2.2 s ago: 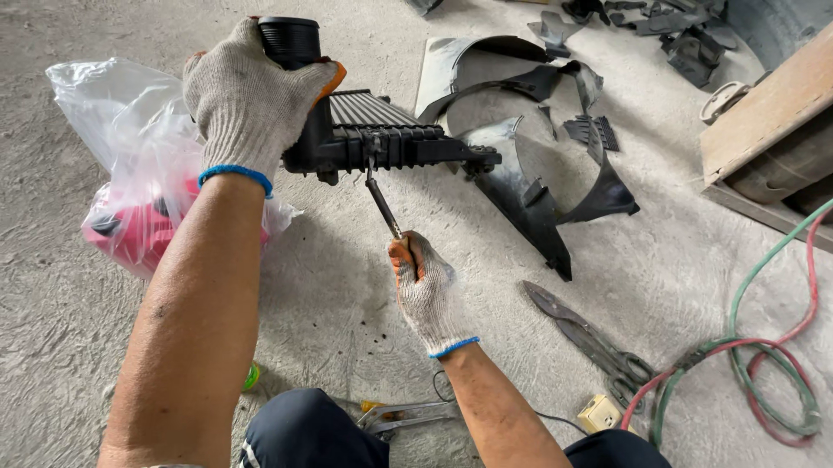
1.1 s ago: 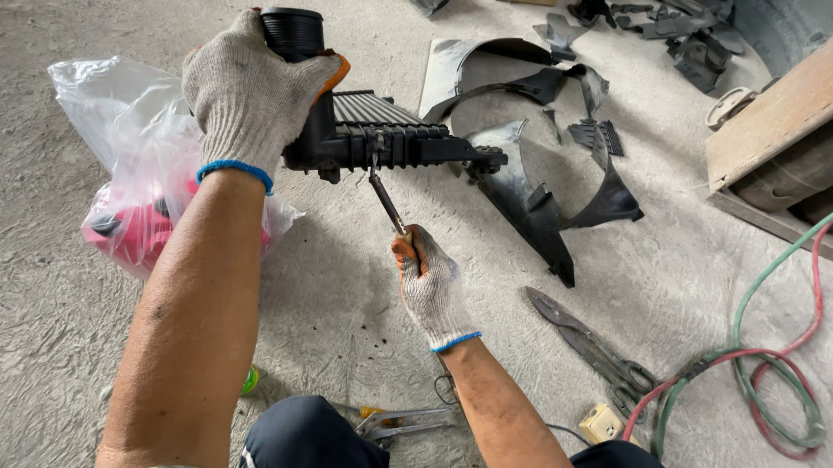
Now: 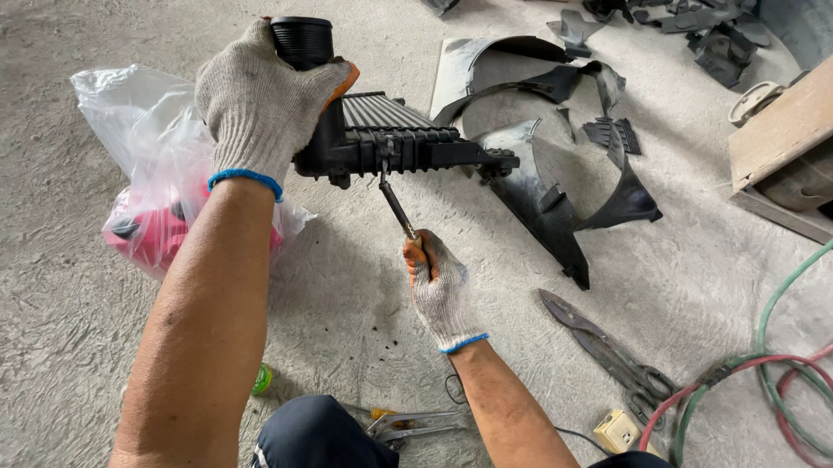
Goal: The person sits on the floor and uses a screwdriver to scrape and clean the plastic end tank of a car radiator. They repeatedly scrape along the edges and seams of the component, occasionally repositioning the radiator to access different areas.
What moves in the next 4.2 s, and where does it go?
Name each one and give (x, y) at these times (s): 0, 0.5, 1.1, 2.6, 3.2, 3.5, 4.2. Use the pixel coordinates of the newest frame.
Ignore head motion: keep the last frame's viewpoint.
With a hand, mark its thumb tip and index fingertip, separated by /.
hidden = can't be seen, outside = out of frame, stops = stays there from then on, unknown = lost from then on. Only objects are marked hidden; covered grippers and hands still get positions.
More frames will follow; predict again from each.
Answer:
black car radiator with plastic end tank: (381, 133) (379, 132) (379, 134) (379, 134) (359, 144) (353, 147) (348, 167)
screwdriver-like soldering iron with wooden handle: (411, 234) (431, 237) (418, 235) (413, 225) (408, 228) (403, 233) (423, 282)
left hand: (350, 73)/(294, 55) (346, 75)/(288, 57) (349, 76)/(289, 60) (343, 77)/(288, 61) (327, 83)/(273, 68) (329, 85)/(274, 69) (328, 199)/(285, 174)
right hand: (408, 248)/(407, 240) (429, 252)/(425, 242) (417, 252)/(418, 236) (422, 246)/(418, 223) (414, 239)/(406, 232) (406, 246)/(401, 239) (419, 287)/(415, 313)

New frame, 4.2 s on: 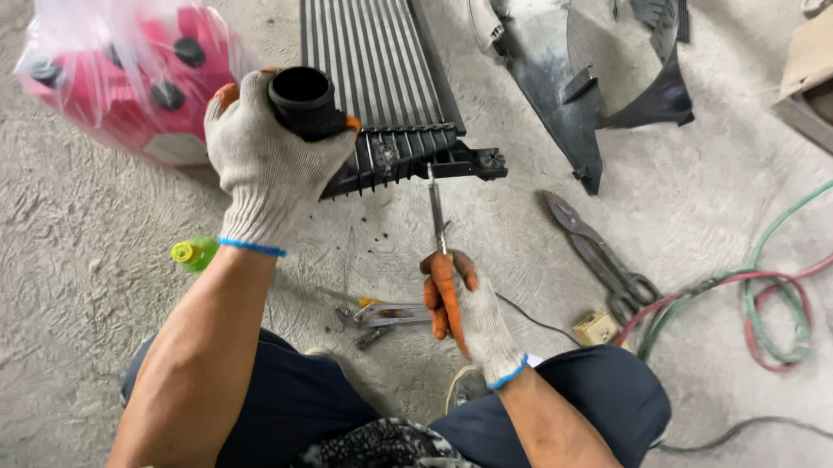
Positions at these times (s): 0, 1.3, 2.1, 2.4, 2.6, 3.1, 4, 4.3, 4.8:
black car radiator with plastic end tank: (375, 85) (389, 126) (380, 131) (374, 129) (372, 130) (375, 130) (376, 84) (386, 89) (382, 98)
screwdriver-like soldering iron with wooden handle: (441, 244) (422, 269) (446, 255) (440, 257) (438, 254) (440, 252) (441, 273) (449, 259) (434, 261)
left hand: (342, 125)/(283, 77) (372, 203)/(330, 153) (373, 205)/(328, 157) (371, 199)/(325, 155) (370, 197)/(325, 155) (371, 206)/(325, 160) (367, 203)/(322, 150) (377, 202)/(335, 155) (371, 201)/(329, 156)
right hand: (439, 257)/(424, 271) (422, 271)/(411, 306) (456, 277)/(464, 258) (453, 282)/(462, 258) (453, 285)/(458, 256) (455, 275)/(460, 257) (456, 305)/(456, 288) (461, 283)/(468, 269) (452, 287)/(450, 263)

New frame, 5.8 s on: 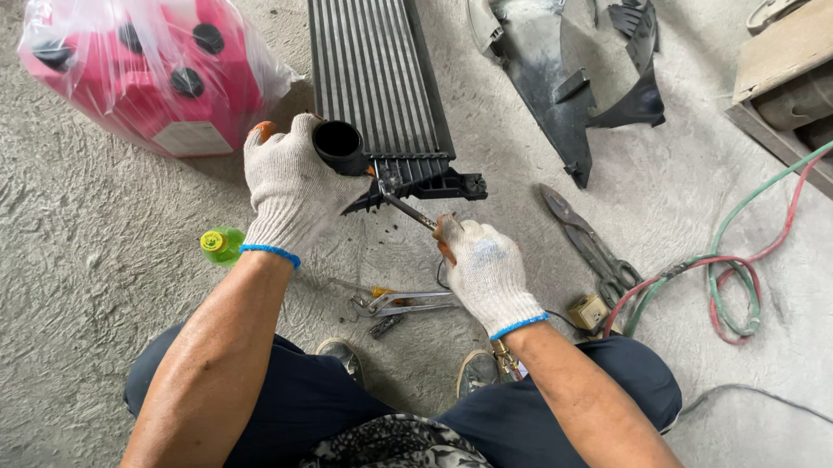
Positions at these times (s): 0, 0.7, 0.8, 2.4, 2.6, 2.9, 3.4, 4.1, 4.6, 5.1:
black car radiator with plastic end tank: (376, 94) (375, 89) (374, 87) hidden outside outside (414, 7) (400, 21) stops
screwdriver-like soldering iron with wooden handle: (433, 227) (436, 224) (434, 219) (499, 247) (497, 229) (502, 202) (439, 159) (451, 136) (438, 138) (435, 145)
right hand: (447, 249)/(444, 229) (449, 243)/(451, 224) (445, 238)/(447, 221) (484, 264)/(483, 271) (491, 240)/(485, 247) (487, 228)/(491, 214) (430, 174)/(434, 173) (447, 150)/(454, 145) (442, 156)/(436, 156) (427, 162)/(431, 163)

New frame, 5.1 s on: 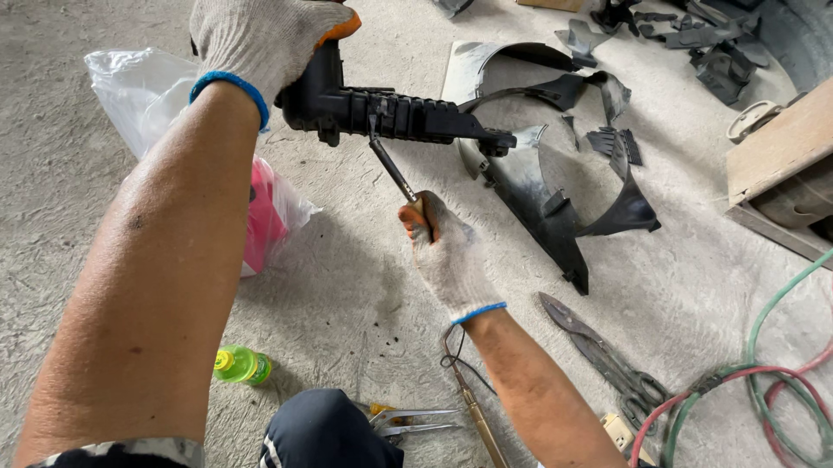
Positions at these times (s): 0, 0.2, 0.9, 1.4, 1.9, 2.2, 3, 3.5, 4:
screwdriver-like soldering iron with wooden handle: (411, 198) (409, 203) (422, 212) (415, 203) (417, 202) (425, 193) (417, 197) (414, 197) (409, 199)
left hand: (344, 17)/(290, 14) (346, 26)/(294, 11) (344, 30)/(299, 6) (341, 29)/outside stops
right hand: (404, 211)/(411, 218) (397, 213)/(405, 221) (419, 216)/(415, 223) (408, 218)/(408, 222) (411, 215)/(415, 209) (426, 207)/(426, 213) (418, 212)/(416, 215) (413, 212)/(411, 213) (406, 209)/(403, 205)

